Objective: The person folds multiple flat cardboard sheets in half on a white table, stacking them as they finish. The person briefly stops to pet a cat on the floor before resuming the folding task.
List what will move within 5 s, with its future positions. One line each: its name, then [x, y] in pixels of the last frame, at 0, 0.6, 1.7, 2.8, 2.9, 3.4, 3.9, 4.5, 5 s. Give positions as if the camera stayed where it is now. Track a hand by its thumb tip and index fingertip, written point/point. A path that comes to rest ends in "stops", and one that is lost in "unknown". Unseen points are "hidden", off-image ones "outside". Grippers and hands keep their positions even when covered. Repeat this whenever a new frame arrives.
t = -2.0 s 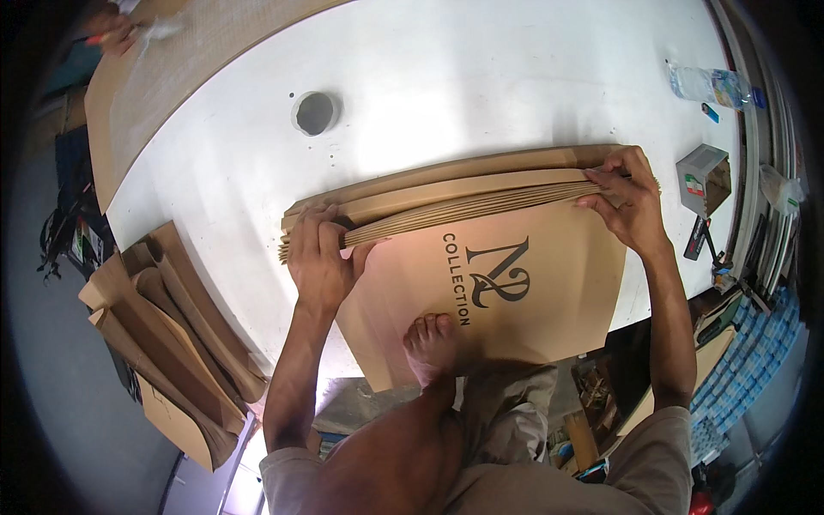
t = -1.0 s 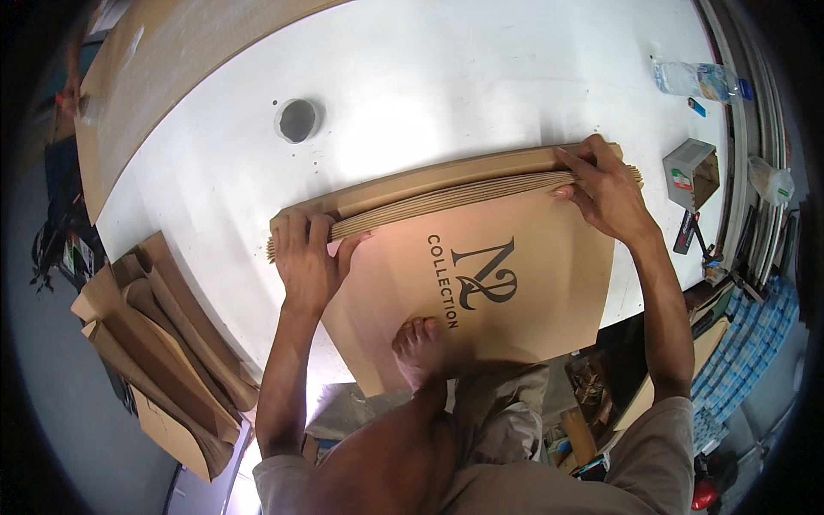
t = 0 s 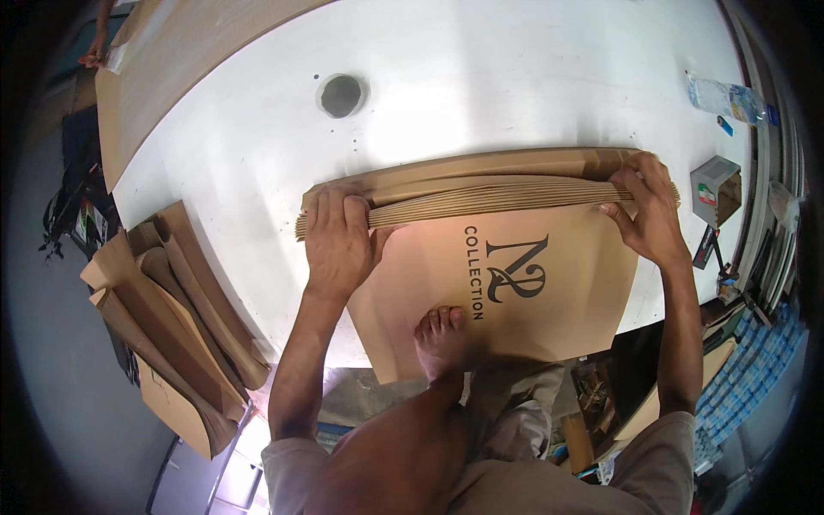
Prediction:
left hand: [395, 222]/[364, 198] [384, 227]/[364, 201] [381, 229]/[365, 207] [384, 227]/[367, 214] [382, 228]/[366, 215] [381, 230]/[367, 218] [386, 228]/[364, 202] stops
right hand: [606, 200]/[613, 164] [599, 207]/[606, 167] [600, 214]/[609, 165] stops

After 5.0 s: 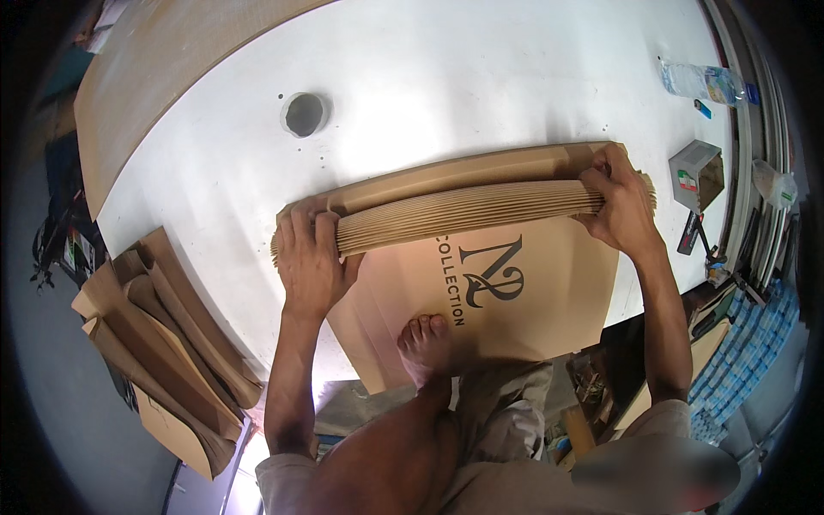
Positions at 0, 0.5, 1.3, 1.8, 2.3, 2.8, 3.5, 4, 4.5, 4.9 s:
left hand: [361, 238]/[334, 216] [359, 241]/[335, 223] [360, 240]/[334, 215] [355, 250]/[331, 225] [353, 252]/[329, 227] [354, 257]/[327, 229] [361, 249]/[335, 218] [358, 242]/[335, 215] [354, 244]/[338, 211] [361, 252]/[334, 218]
right hand: [575, 214]/[575, 157] [580, 213]/[580, 156] [576, 212]/[576, 158] [580, 221]/[591, 172] [588, 229]/[612, 171] [600, 235]/[627, 179] [592, 211]/[594, 164] [586, 213]/[584, 157] [588, 213]/[591, 161] [588, 214]/[590, 164]

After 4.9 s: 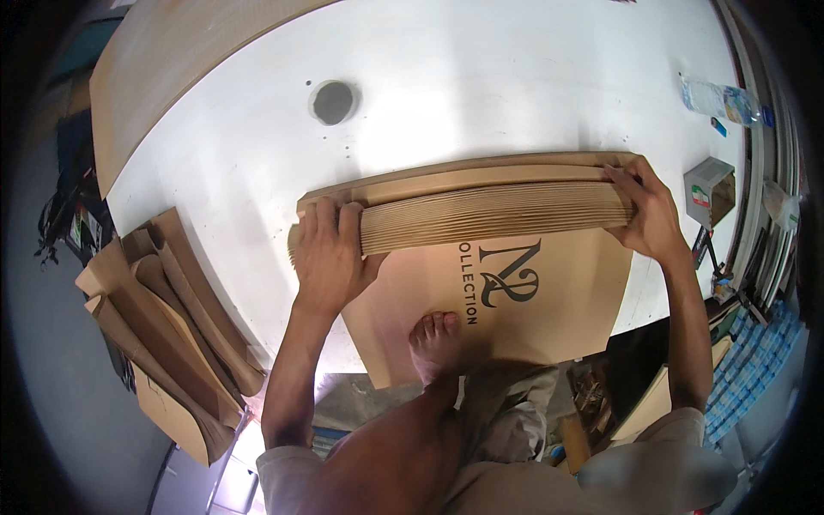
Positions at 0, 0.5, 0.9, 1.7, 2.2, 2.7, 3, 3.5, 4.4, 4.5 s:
left hand: [380, 243]/[357, 208] [383, 243]/[359, 202] [384, 247]/[354, 209] [384, 238]/[359, 201] [388, 243]/[357, 203] [388, 244]/[356, 211] [396, 250]/[360, 208] [396, 255]/[358, 214] [381, 249]/[361, 220] [380, 248]/[361, 219]

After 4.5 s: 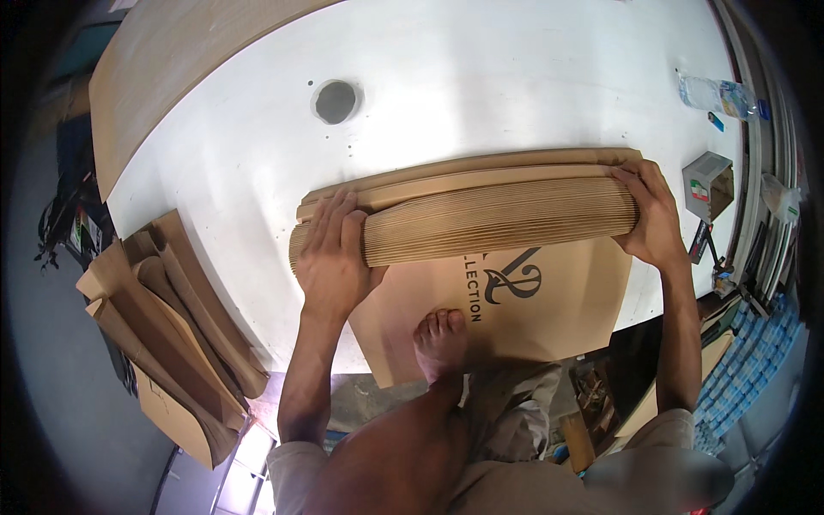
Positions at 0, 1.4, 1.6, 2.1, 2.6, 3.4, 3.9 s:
left hand: [384, 243]/[365, 213] [391, 247]/[360, 206] [395, 241]/[366, 192] [401, 249]/[366, 203] [388, 258]/[366, 201] [394, 248]/[369, 201] [392, 253]/[364, 204]
right hand: [612, 222]/[616, 173] [604, 219]/[602, 158] [602, 223]/[608, 159] [604, 224]/[611, 158] [609, 241]/[618, 169] [592, 178]/[603, 164] [592, 177]/[603, 158]

